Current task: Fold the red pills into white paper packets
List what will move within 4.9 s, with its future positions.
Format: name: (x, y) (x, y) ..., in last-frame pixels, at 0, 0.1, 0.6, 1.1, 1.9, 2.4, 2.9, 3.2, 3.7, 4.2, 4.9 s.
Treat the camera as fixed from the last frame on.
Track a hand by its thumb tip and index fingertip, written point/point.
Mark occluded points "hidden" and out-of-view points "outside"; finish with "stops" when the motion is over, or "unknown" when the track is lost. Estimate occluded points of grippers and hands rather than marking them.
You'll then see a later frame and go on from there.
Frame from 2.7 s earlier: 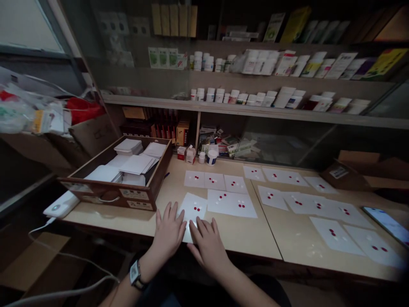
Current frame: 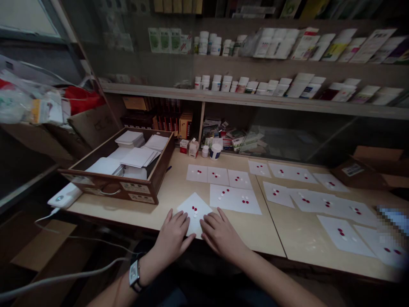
left hand: (193, 232)/(194, 221) (194, 240)/(193, 225) (188, 235)/(190, 233) (186, 228)/(187, 232) (187, 215)/(187, 220) (187, 215)/(192, 210) (188, 216)/(195, 213) (189, 224)/(195, 212) (193, 235)/(201, 217) (203, 239)/(206, 221) (203, 249)/(208, 224)
right hand: (204, 233)/(199, 223) (204, 236)/(199, 227) (206, 239)/(202, 229) (206, 231)/(205, 233) (206, 218)/(204, 221) (205, 218)/(200, 215) (203, 219)/(197, 213) (200, 224)/(197, 213) (201, 228)/(198, 213) (216, 225)/(214, 227) (212, 226)/(212, 228)

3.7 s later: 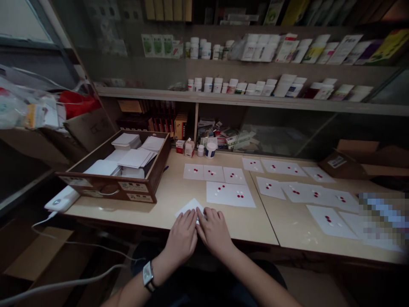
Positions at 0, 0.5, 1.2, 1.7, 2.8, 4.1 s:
white paper square with red pills: (194, 210) (195, 213) (195, 214) (197, 206) (189, 193) (187, 192)
left hand: (192, 230)/(198, 213) (201, 234)/(203, 217) (201, 243)/(205, 220) (201, 227)/(205, 212) (196, 207)/(196, 203) (184, 209)/(192, 196)
right hand: (199, 223)/(196, 209) (214, 220)/(211, 222) (210, 221)/(209, 223) (210, 215)/(210, 218) (197, 199)/(197, 200) (194, 195)/(191, 193)

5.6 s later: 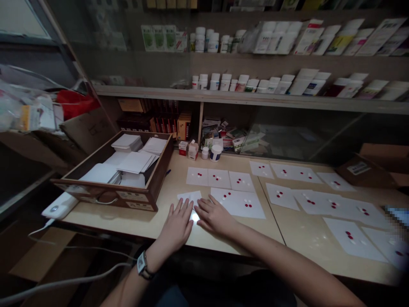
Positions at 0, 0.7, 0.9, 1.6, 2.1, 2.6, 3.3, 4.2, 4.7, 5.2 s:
white paper square with red pills: (190, 200) (192, 198) (192, 198) (193, 199) (192, 199) (196, 186) (199, 180) (206, 180) (205, 182) (202, 181)
left hand: (190, 220)/(193, 203) (190, 202)/(183, 191) (191, 203)/(183, 192) (189, 203)/(191, 194) (190, 200)/(193, 198) (192, 186)/(190, 183) (196, 185)/(197, 189) (198, 185)/(201, 188) (202, 188)/(198, 186) (200, 188)/(195, 186)
right hand: (198, 222)/(194, 207) (198, 221)/(192, 209) (198, 217)/(193, 210) (202, 206)/(196, 202) (198, 203)/(199, 200) (198, 195)/(199, 192) (200, 188)/(203, 189) (205, 186)/(206, 186) (203, 190)/(202, 187) (203, 187)/(203, 184)

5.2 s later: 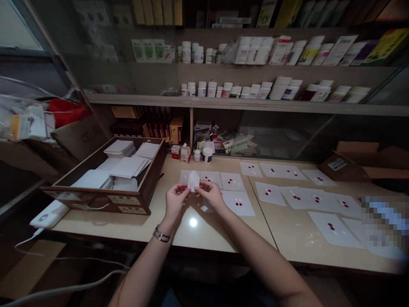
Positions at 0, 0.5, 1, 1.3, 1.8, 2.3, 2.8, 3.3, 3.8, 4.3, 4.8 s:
white paper square with red pills: (194, 182) (194, 181) (194, 183) (192, 184) (195, 184) (197, 189) stops
left hand: (192, 189)/(187, 187) (195, 192)/(190, 189) (193, 189)/(191, 191) (193, 187)/(190, 189) (194, 184)/(192, 185) (196, 187)/(193, 186) (197, 187)/(196, 189) (196, 190)/(193, 188) (198, 191)/(194, 193) (199, 191)/(194, 193) (200, 191)/(199, 193)
right hand: (194, 188)/(194, 185) (194, 190)/(194, 186) (195, 188)/(198, 187) (193, 190)/(197, 189) (195, 190)/(200, 189) (194, 190)/(198, 191) (197, 187)/(200, 190) (197, 189)/(201, 192) (197, 185)/(199, 192) (195, 188)/(199, 193) (197, 188)/(203, 194)

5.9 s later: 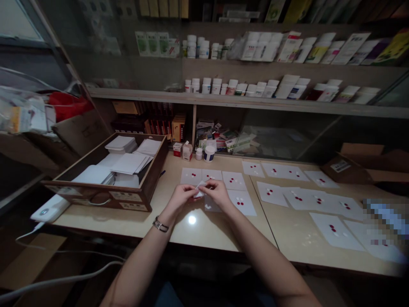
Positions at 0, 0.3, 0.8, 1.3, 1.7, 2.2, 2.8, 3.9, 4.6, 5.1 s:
white paper square with red pills: (200, 189) (201, 190) (199, 193) (198, 193) (198, 190) (196, 191) (196, 193) (198, 183) (198, 185) (201, 180)
left hand: (202, 190)/(200, 194) (204, 193)/(200, 197) (201, 191)/(200, 192) (201, 189)/(201, 191) (201, 187)/(200, 190) (198, 187)/(198, 189) (202, 194)/(200, 197) (200, 182)/(199, 185) (202, 189)/(197, 184) (196, 184)/(198, 181)

